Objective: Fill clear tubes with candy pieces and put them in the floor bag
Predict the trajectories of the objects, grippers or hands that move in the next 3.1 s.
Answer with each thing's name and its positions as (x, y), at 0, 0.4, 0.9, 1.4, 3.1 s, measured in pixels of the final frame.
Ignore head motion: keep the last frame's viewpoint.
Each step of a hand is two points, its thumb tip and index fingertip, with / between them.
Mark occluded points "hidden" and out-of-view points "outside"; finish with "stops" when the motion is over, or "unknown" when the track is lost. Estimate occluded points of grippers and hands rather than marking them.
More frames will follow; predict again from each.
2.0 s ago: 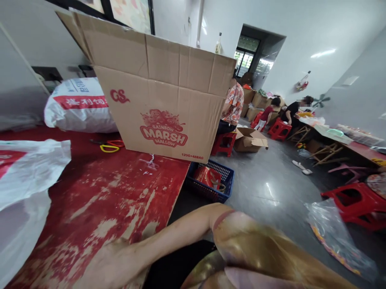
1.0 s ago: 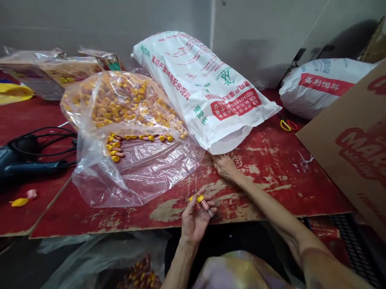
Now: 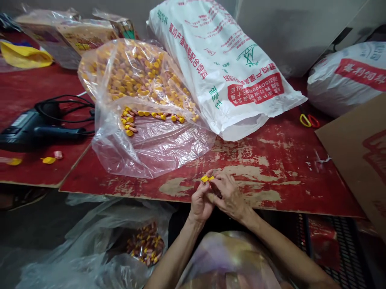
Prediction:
bunch of filled candy tubes: (207, 178) (169, 201) hidden hidden hidden
clear plastic bag of candy: (142, 106) (142, 106) (142, 106) (145, 117) (149, 116)
left hand: (210, 184)/(211, 171) (172, 200)/(171, 191) (138, 236)/(133, 239) (147, 158)/(153, 154) (144, 155)/(146, 151)
right hand: (210, 193)/(210, 184) (206, 198)/(197, 191) (209, 190)/(205, 186) (214, 170)/(211, 163) (173, 118)/(175, 115)

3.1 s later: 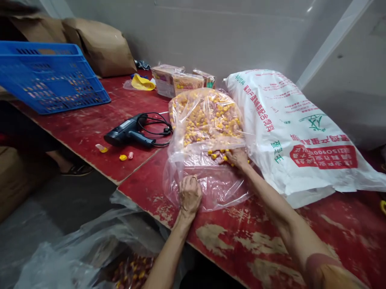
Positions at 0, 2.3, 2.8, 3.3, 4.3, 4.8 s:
clear plastic bag of candy: (207, 144) (214, 142) stops
pink candy with yellow cap: hidden (225, 185) (223, 186) (256, 208) (295, 260) (286, 229)
clear plastic tube: hidden hidden hidden (322, 229) (300, 265) (291, 233)
left hand: (196, 182)/(198, 178) (223, 188)/(221, 183) (223, 190)/(218, 183) (256, 213)/(248, 204) (280, 259)/(286, 249) (250, 212)/(249, 205)

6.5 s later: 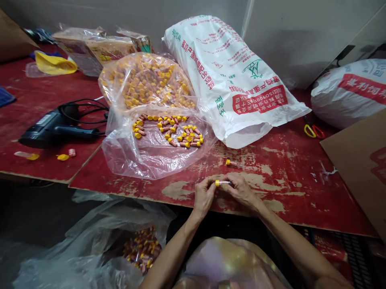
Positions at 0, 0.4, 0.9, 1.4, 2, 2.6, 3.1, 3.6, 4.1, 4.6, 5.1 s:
pink candy with yellow cap: (220, 183) (222, 167) (224, 148) stops
pink candy with yellow cap: hidden hidden hidden (209, 167) (223, 175) (228, 177) (221, 167) (223, 164) stops
pink candy with yellow cap: hidden hidden hidden hidden hidden hidden hidden (193, 159) (218, 168) (221, 181) (220, 176)
clear plastic tube: (226, 183) (228, 170) (230, 155) (230, 155) (230, 155) (230, 155) hidden hidden hidden hidden hidden
clear plastic tube: hidden hidden hidden hidden (228, 176) (231, 178) (225, 168) (226, 165) stops
clear plastic tube: hidden hidden hidden hidden hidden hidden hidden hidden (243, 159) (226, 182) (224, 177)
left hand: (219, 183)/(220, 182) (193, 161)/(196, 157) (186, 144)/(186, 142) (208, 169)/(203, 166) (221, 176)/(220, 172) (213, 175)/(217, 171) (170, 137)/(170, 139) (190, 159)/(184, 160) (216, 170)/(210, 168) (221, 181)/(222, 178) (180, 149)/(182, 146)
right hand: (223, 183)/(222, 184) (226, 175)/(226, 178) (242, 143)/(240, 142) (239, 131)/(239, 127) (228, 177)/(224, 175) (226, 179)/(229, 182) (223, 170)/(223, 168) (243, 128)/(242, 126) (241, 162)/(240, 158) (224, 182)/(223, 180) unknown

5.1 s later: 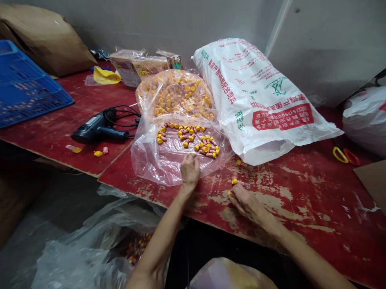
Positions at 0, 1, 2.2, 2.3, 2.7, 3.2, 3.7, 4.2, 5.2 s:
pink candy with yellow cap: (236, 193) (233, 183) stops
pink candy with yellow cap: hidden (215, 186) (231, 203) (226, 198) (234, 175) stops
pink candy with yellow cap: hidden hidden hidden hidden hidden (213, 179) (233, 194) (232, 204) (234, 181)
clear plastic tube: (240, 196) (236, 185) stops
clear plastic tube: hidden hidden hidden (230, 201) (237, 176) stops
clear plastic tube: hidden hidden hidden hidden hidden hidden (245, 196) (234, 206) (238, 183)
left hand: (196, 159)/(198, 155) (215, 188)/(211, 185) (206, 169)/(211, 167) (208, 161)/(214, 160) (211, 155)/(214, 155) (214, 181)/(208, 177) (232, 195)/(227, 190) (226, 200)/(233, 202) (210, 182)/(205, 177)

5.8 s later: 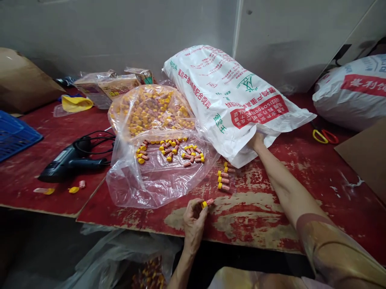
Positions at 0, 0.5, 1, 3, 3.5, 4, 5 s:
pink candy with yellow cap: (207, 203) (207, 202) (224, 205) hidden (225, 193) stops
pink candy with yellow cap: hidden hidden hidden (221, 228) (224, 209) (214, 210) (219, 211)
clear plastic tube: hidden hidden (233, 207) hidden (229, 193) stops
left hand: (207, 206)/(204, 202) (207, 205)/(202, 198) (222, 210)/(219, 204) (214, 229)/(216, 222) (221, 218)/(224, 210) (215, 214)/(214, 206) (218, 216)/(214, 209)
right hand: (247, 136)/(249, 131) (252, 148)/(252, 145) (240, 214)/(229, 204) unknown

